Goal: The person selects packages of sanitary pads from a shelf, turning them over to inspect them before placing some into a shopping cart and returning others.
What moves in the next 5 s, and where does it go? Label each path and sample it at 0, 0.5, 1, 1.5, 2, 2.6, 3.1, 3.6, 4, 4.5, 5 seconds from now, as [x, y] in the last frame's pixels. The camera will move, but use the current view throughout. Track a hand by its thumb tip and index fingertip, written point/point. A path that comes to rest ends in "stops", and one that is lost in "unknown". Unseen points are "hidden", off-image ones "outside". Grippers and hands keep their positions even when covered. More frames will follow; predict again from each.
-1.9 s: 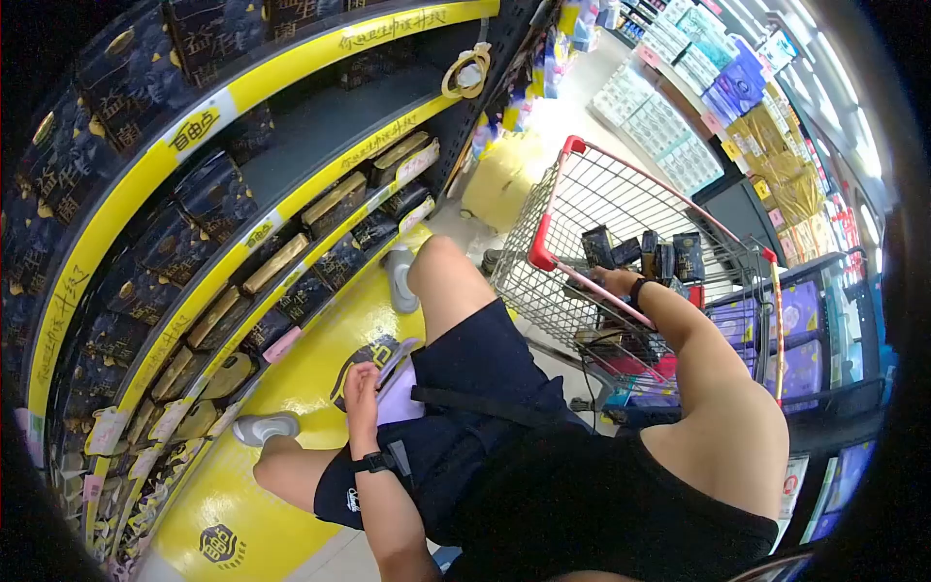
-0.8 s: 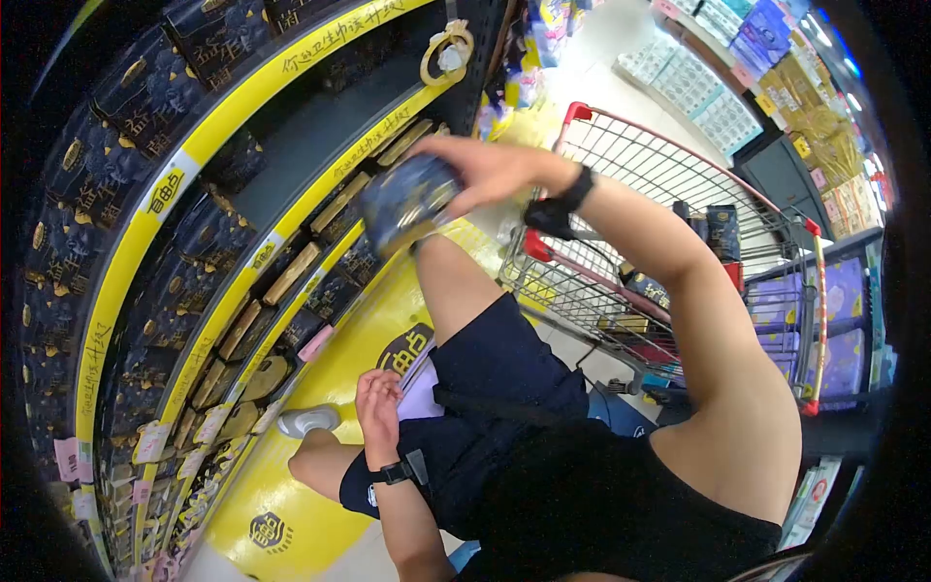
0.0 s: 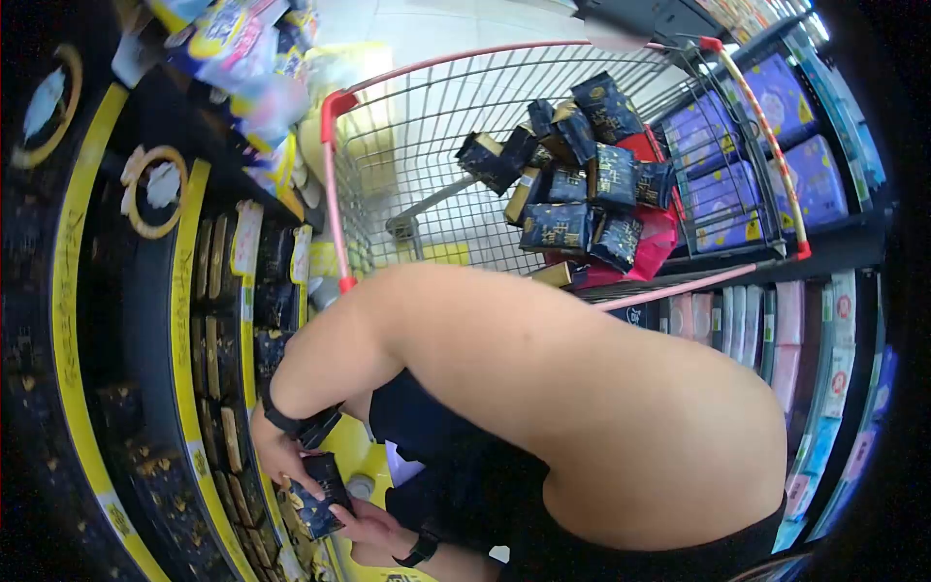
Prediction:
navy and gold sanitary pad pack: [317, 495] [305, 505] [311, 524] [312, 542] [296, 538] [242, 507] [232, 474] [139, 424] [142, 422] [137, 419] [128, 435]
left hand: [333, 508]/[315, 499] [299, 515]/[285, 499] [309, 543]/[286, 550] [347, 535]/[331, 533] [327, 554]/[318, 551] [306, 523]/[262, 532] [269, 490]/[252, 483] [281, 473]/[256, 468] [304, 486]/[286, 479] [304, 474]/[287, 468] [303, 456]/[289, 451]
right hand: [331, 500]/[309, 476] [320, 503]/[294, 484] [320, 527]/[287, 507] [324, 543]/[277, 531] [289, 525]/[254, 529] [230, 509]/[190, 484] [236, 487]/[202, 463] [136, 421]/[100, 414] [133, 422]/[109, 406] [149, 415]/[126, 401] [145, 430]/[115, 414]

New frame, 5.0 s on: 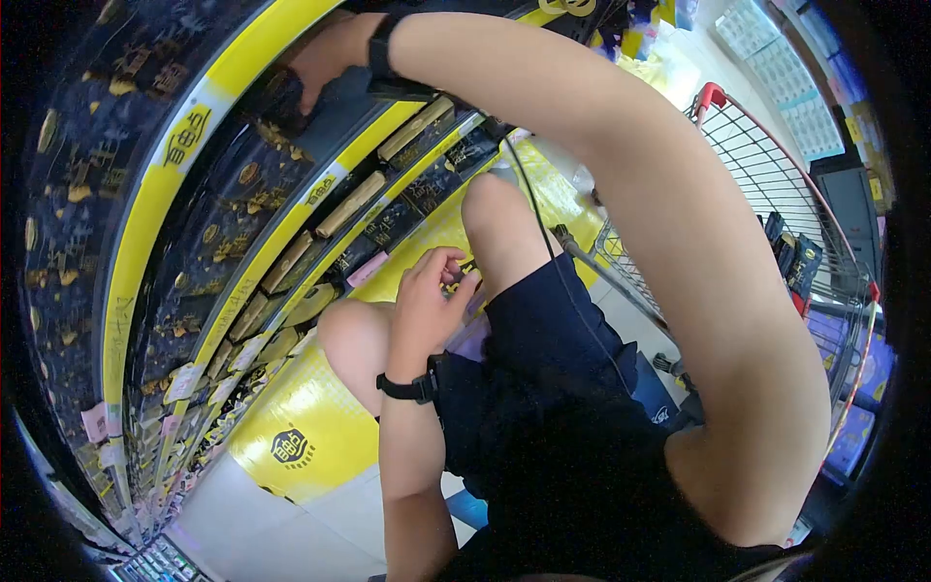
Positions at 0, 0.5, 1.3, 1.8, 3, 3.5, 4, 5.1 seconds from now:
navy and gold sanitary pad pack: [274, 96] [293, 93] stops
navy and gold sanitary pad pack: hidden hidden hidden [732, 178] [399, 159] [386, 157] [415, 161] [451, 223]
left hand: [474, 275]/[461, 259] [525, 305]/[514, 292] [552, 285]/[542, 274] [524, 300]/[520, 293] [340, 166]/[337, 141] [350, 174]/[338, 134] [386, 173]/[378, 144] [453, 220]/[372, 158]
right hand: [308, 108]/[283, 67] [599, 143]/[606, 154] [683, 289]/[682, 269] [749, 189]/[746, 166] [442, 180]/[431, 123] [444, 190]/[420, 137] [442, 186]/[415, 122] [437, 162]/[422, 182]

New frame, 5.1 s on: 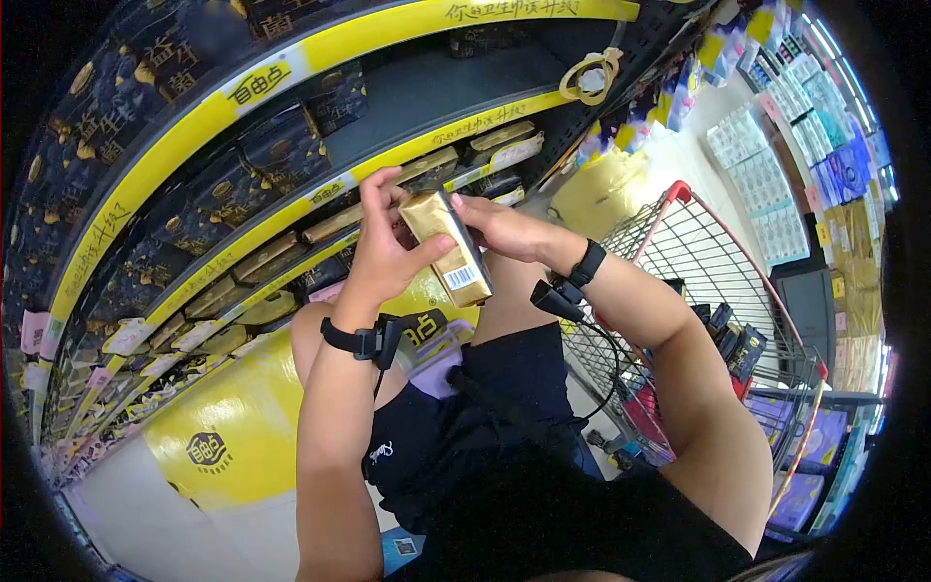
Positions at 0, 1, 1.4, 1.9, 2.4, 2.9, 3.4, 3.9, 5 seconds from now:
navy and gold sanitary pad pack: [445, 247] [385, 100] [351, 113] stops
navy and gold sanitary pad pack: hidden hidden hidden hidden hidden hidden hidden [663, 273] [410, 220]
left hand: [456, 239]/[399, 171] [421, 208]/[413, 207] [421, 217]/[413, 212] [429, 227]/[420, 220] [433, 230]/[424, 221] [475, 240]/[468, 230] [482, 248]/[474, 236] [480, 266]/[474, 250] [404, 233]/[375, 191]
right hand: [448, 193]/[425, 210] [377, 111]/[418, 56] [354, 113]/[360, 75] [347, 109]/[346, 81] [391, 125]/[391, 87] [663, 256]/[659, 263] [688, 318]/[698, 293] [681, 266]/[672, 257] [447, 220]/[459, 155]

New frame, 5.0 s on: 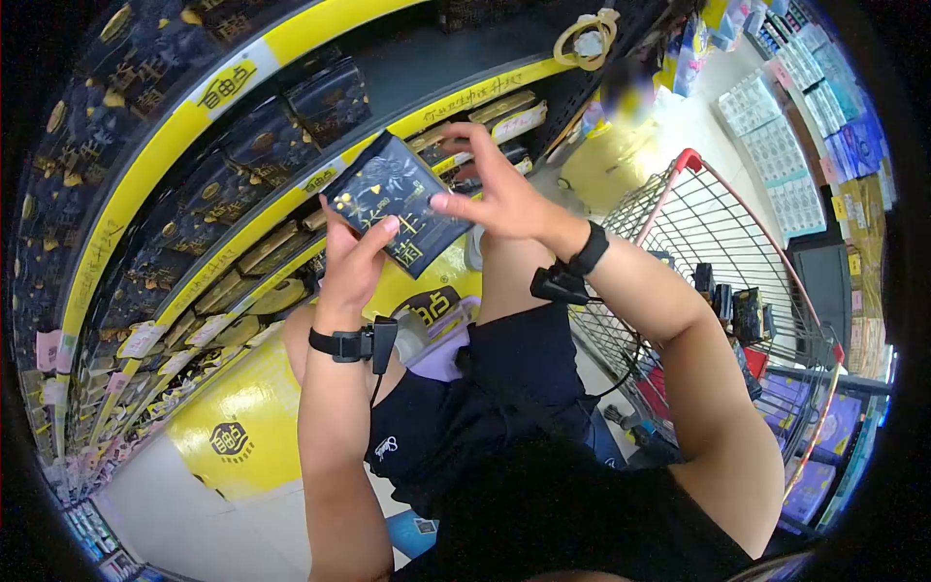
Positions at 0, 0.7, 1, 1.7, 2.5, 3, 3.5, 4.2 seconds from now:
navy and gold sanitary pad pack: [397, 204] [404, 187] [419, 185] [441, 188] [410, 41] [391, 40] [381, 19] [364, 33]
left hand: [391, 218]/[361, 176] [429, 196]/[384, 147] [454, 209]/[391, 159] [442, 226]/[412, 185] [442, 240]/[427, 205] [448, 252]/[446, 212] [469, 247]/[472, 218] [475, 254]/[475, 230]
right hand: [434, 202]/[444, 132] [439, 217]/[423, 160] [439, 204]/[432, 153] [447, 177]/[446, 157] [393, 51]/[417, 8] [388, 48]/[391, 9] [391, 41]/[364, 10] [369, 43]/[348, 24]

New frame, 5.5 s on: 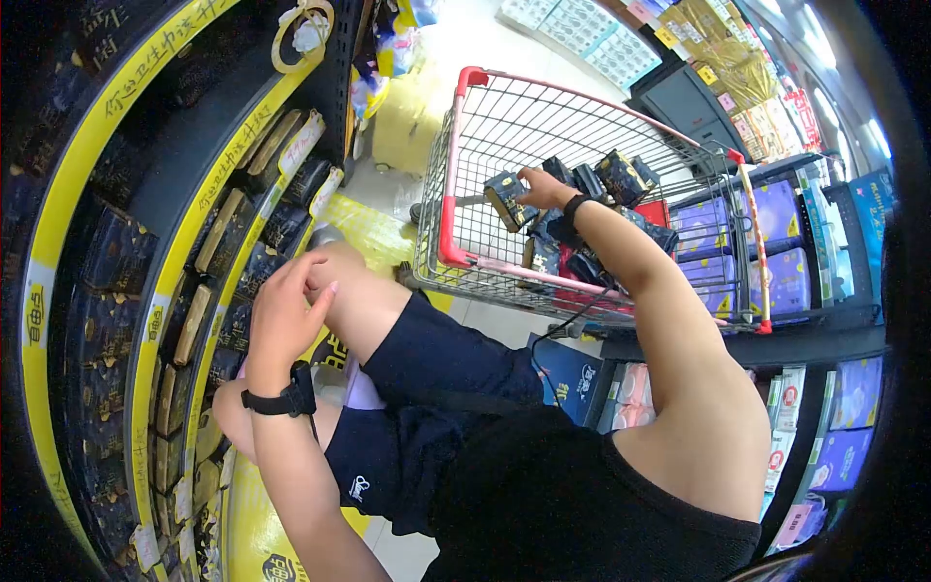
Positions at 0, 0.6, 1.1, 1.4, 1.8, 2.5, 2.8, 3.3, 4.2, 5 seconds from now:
navy and gold sanitary pad pack: [509, 201] [527, 162] [212, 257] [216, 269] [208, 270] [210, 246] [214, 244] [216, 257] [232, 269] [204, 272]
left hand: [332, 288]/[322, 261] [334, 291]/[326, 263] [280, 275]/[180, 244] [266, 298]/[170, 266] [259, 285]/[179, 255] [261, 274]/[200, 248] [235, 275]/[196, 256] [190, 279]/[200, 270] [242, 279]/[220, 256] [185, 285]/[174, 274]
right hand: [515, 204]/[518, 178] [547, 159]/[506, 164] [201, 271]/[211, 219] [200, 219]/[189, 267] [185, 237]/[197, 217] [198, 240]/[195, 203] [212, 252]/[193, 192] [215, 260]/[204, 228] [210, 248]/[215, 226] [208, 216]/[208, 209]

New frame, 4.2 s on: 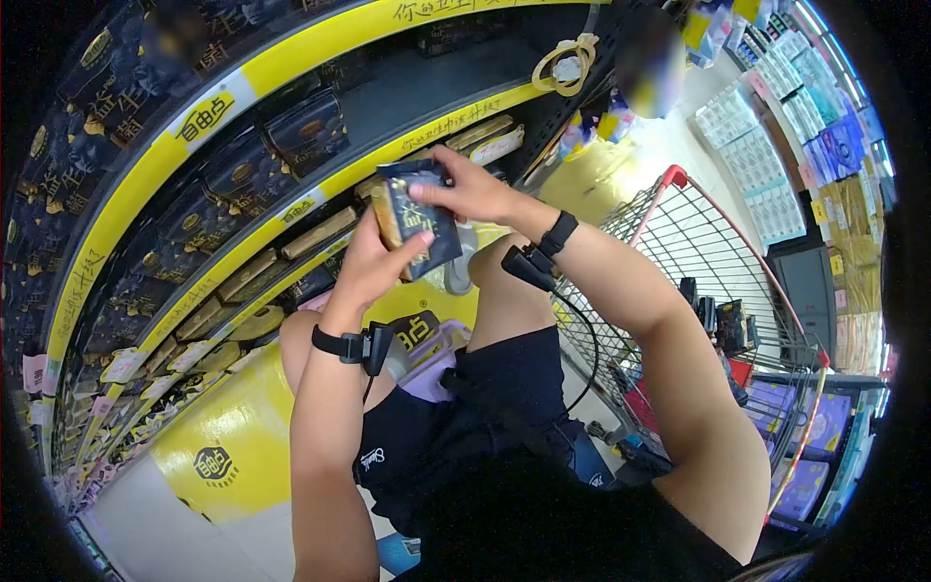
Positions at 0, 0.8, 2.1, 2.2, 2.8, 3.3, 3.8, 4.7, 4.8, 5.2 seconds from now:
navy and gold sanitary pad pack: [416, 217] [391, 203] [418, 208] [415, 204] [413, 69] [400, 76] [395, 66] [396, 57] stops
left hand: [426, 231]/[410, 199] [375, 202]/[362, 185] [413, 240]/[396, 202] [412, 242]/[391, 203] [452, 263]/[415, 207] [464, 276]/[450, 218] [469, 281]/[468, 239] [468, 275]/[471, 247] stops
right hand: [411, 188]/[417, 172] [426, 161]/[420, 154] [421, 187]/[428, 155] [419, 189]/[419, 151] [421, 57]/[443, 19] [425, 78]/[407, 38] [410, 83]/[396, 33] [414, 55]/[410, 49] [415, 55]/[413, 52] [412, 49]/[410, 41]

